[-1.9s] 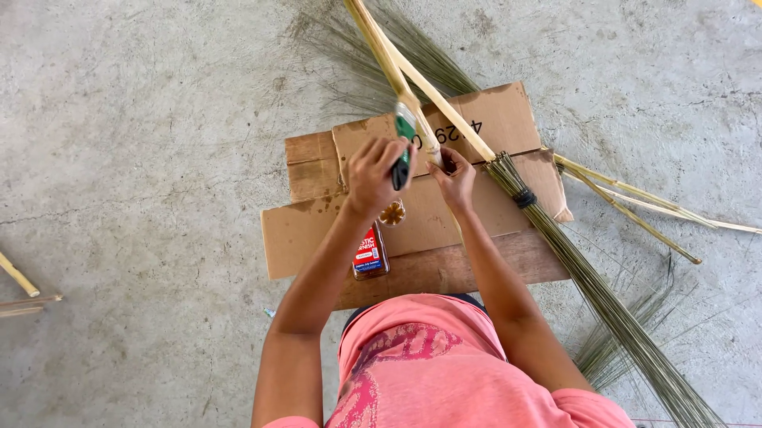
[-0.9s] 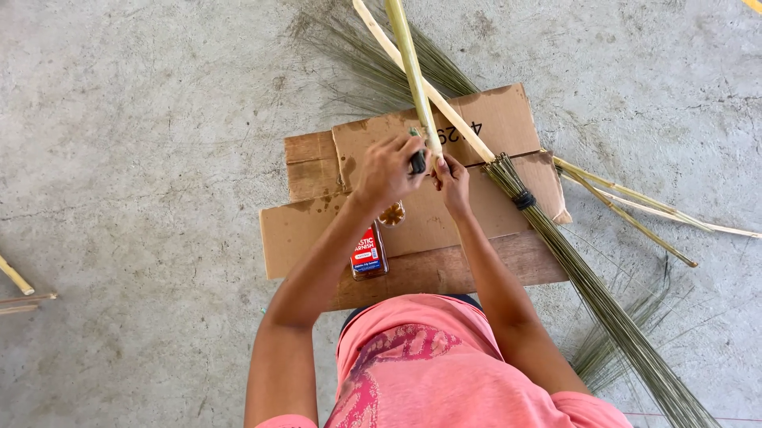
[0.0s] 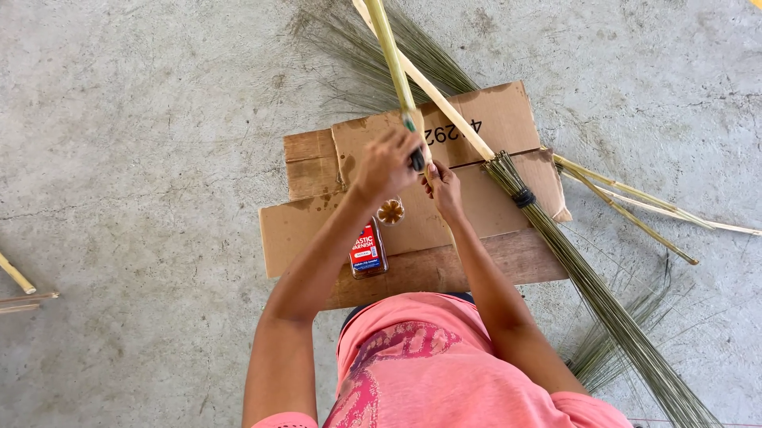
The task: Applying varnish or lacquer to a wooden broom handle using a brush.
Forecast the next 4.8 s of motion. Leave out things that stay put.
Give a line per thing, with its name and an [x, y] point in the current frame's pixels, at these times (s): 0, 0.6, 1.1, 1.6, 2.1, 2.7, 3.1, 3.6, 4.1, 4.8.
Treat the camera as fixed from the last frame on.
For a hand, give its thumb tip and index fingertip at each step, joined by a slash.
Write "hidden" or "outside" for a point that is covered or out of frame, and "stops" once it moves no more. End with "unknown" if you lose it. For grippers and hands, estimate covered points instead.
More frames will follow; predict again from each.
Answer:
green and black paintbrush: [412, 133] [383, 111] [391, 123] [381, 126] [370, 133] [387, 171] [380, 157] [405, 155] [427, 177] [381, 139]
broom with long wooden handle: [431, 170] [434, 174] [438, 174] [438, 175] [435, 176] [438, 180] [434, 175] [433, 180] [435, 188] [439, 189]
left hand: [424, 157]/[421, 145] [401, 130]/[392, 125] [406, 130]/[395, 134] [394, 139]/[385, 140] [382, 142]/[373, 142] [388, 173]/[379, 177] [383, 163]/[372, 165] [413, 146]/[404, 146] [433, 170]/[425, 167] [397, 161]/[394, 148]
right hand: [430, 163]/[422, 163] [441, 164]/[428, 177] [442, 172]/[434, 173] [440, 173]/[430, 175] [440, 160]/[425, 178] [441, 162]/[427, 181] [436, 163]/[426, 175] [429, 179]/[422, 174] [428, 184]/[424, 181] [432, 198]/[440, 180]

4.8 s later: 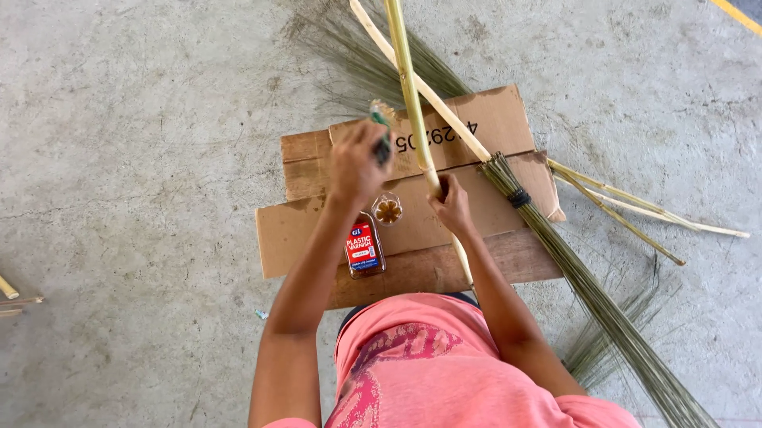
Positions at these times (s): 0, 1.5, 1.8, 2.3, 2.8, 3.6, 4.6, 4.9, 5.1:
green and black paintbrush: [381, 131] [377, 205] [362, 185] [381, 140] [377, 135] [377, 129] [362, 128] [404, 155] [396, 130]
broom with long wooden handle: [435, 185] [456, 174] [457, 161] [441, 157] [439, 158] [434, 165] [442, 160] stops
left hand: [397, 154]/[394, 141] [382, 213]/[377, 202] [363, 201]/[355, 191] [389, 157]/[383, 152] [384, 146]/[377, 145] [394, 139]/[385, 134] [362, 140]/[355, 138] [411, 166]/[405, 164] [409, 145]/[404, 145]
right hand: [428, 194]/[436, 177] [450, 158]/[448, 175] [458, 131]/[447, 158] [442, 129]/[432, 156] [445, 129]/[428, 157] [423, 161]/[417, 150] [434, 146]/[434, 160] [440, 132]/[427, 148] [437, 134]/[424, 149]

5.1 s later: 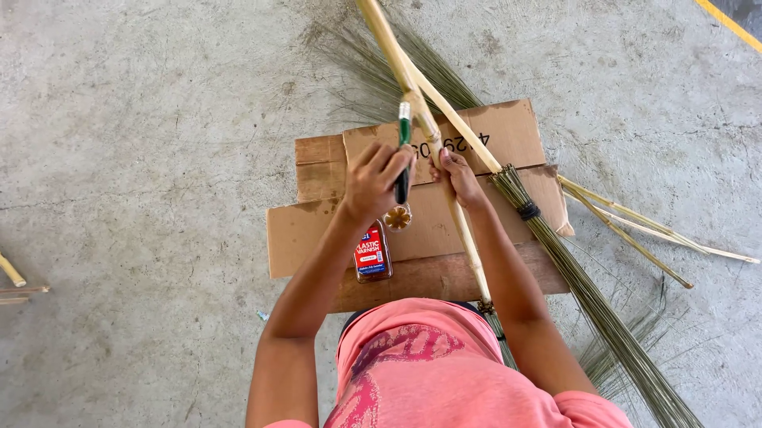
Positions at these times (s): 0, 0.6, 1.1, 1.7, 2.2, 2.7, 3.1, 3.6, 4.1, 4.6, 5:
green and black paintbrush: [405, 143] [393, 153] [412, 165] [406, 149] [407, 166] [372, 163] [388, 171] [426, 180] [410, 185] [342, 168] [394, 163]
broom with long wooden handle: [445, 171] [441, 171] [447, 168] [444, 171] [443, 173] [453, 186] [449, 189] [449, 198] [466, 202] [468, 179] [440, 173]
left hand: [417, 157]/[412, 157] [394, 165]/[389, 168] [417, 175]/[412, 176] [414, 162]/[407, 163] [410, 173]/[403, 172] [376, 175]/[370, 172] [407, 188]/[400, 183] [451, 188]/[434, 179] [424, 189]/[416, 179] [346, 172]/[342, 168] [411, 178]/[397, 166]
right hand: [443, 148]/[430, 162] [446, 146]/[433, 153] [455, 140]/[437, 153] [435, 165]/[432, 160] [439, 160]/[435, 159] [461, 156]/[447, 168] [462, 150]/[452, 158] [489, 161]/[476, 148] [470, 232]/[469, 242] [466, 214]/[476, 220] [439, 201]/[450, 201]

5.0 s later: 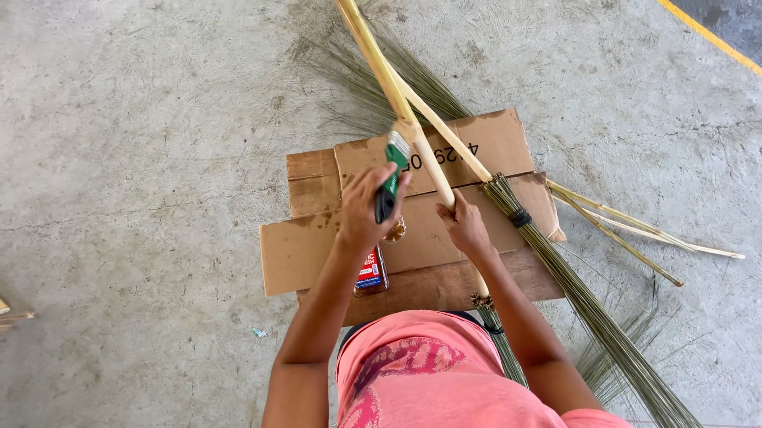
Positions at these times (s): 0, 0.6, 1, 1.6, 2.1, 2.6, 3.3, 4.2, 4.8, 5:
green and black paintbrush: [394, 165] [370, 156] [380, 146] [391, 134] [367, 131] [377, 161] [387, 155] [371, 137] [383, 163] [401, 177]
left hand: [411, 181]/[397, 168] [384, 164]/[367, 157] [395, 147]/[380, 140] [412, 131]/[396, 134] [383, 144]/[369, 133] [389, 168]/[381, 164] [402, 162]/[391, 159] [393, 156]/[383, 152] [394, 171]/[386, 171] [416, 183]/[406, 182]
right hand: [436, 204]/[447, 204] [431, 195]/[432, 200] [428, 197]/[433, 206] [425, 202]/[435, 201] [441, 194]/[445, 193] [435, 189]/[433, 198] [437, 182]/[426, 194] [443, 180]/[428, 192] [432, 185]/[425, 194] [437, 183]/[424, 191]

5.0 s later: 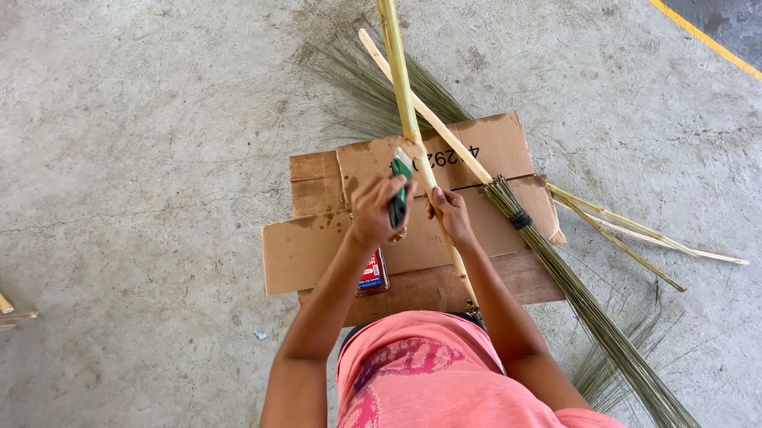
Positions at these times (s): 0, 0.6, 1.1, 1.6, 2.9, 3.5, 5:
green and black paintbrush: [401, 181] [384, 163] [376, 169] [386, 161] [389, 168] [361, 169] [381, 221]
left hand: [416, 186]/[406, 186] [399, 169]/[389, 164] [381, 184]/[376, 178] [395, 166]/[391, 164] [398, 173]/[393, 174] [371, 178]/[368, 179] [389, 218]/[383, 221]

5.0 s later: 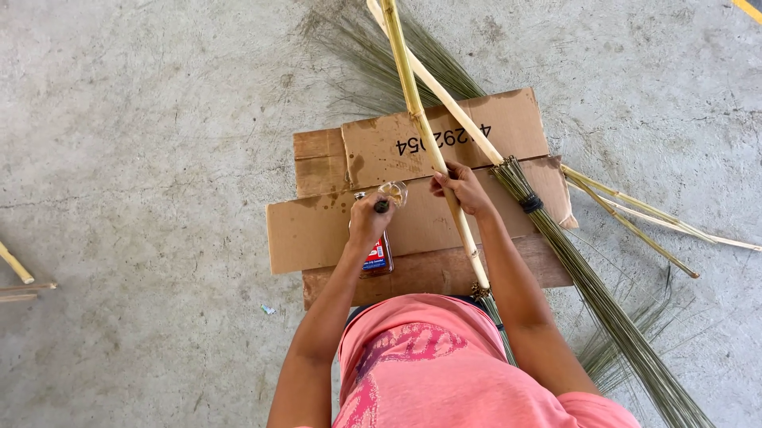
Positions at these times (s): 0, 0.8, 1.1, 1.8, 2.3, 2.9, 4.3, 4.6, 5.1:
green and black paintbrush: [385, 202] [381, 201] [388, 208] [396, 136] [403, 126] [468, 124] [412, 171] [392, 151] [381, 138]
left hand: [392, 198]/[386, 201] [385, 195]/[380, 197] [392, 203]/[385, 208] [408, 141]/[403, 140] [419, 127]/[411, 127] [463, 127]/[454, 130] [422, 181]/[418, 183] [401, 159]/[396, 160] [387, 145]/[383, 148]
right hand: [436, 172]/[431, 165] [438, 180]/[428, 175] [443, 180]/[435, 177] [441, 182]/[434, 180] [437, 185]/[433, 178] [431, 189]/[431, 183] [438, 178]/[436, 180] [435, 176]/[440, 171] [449, 163]/[442, 177]

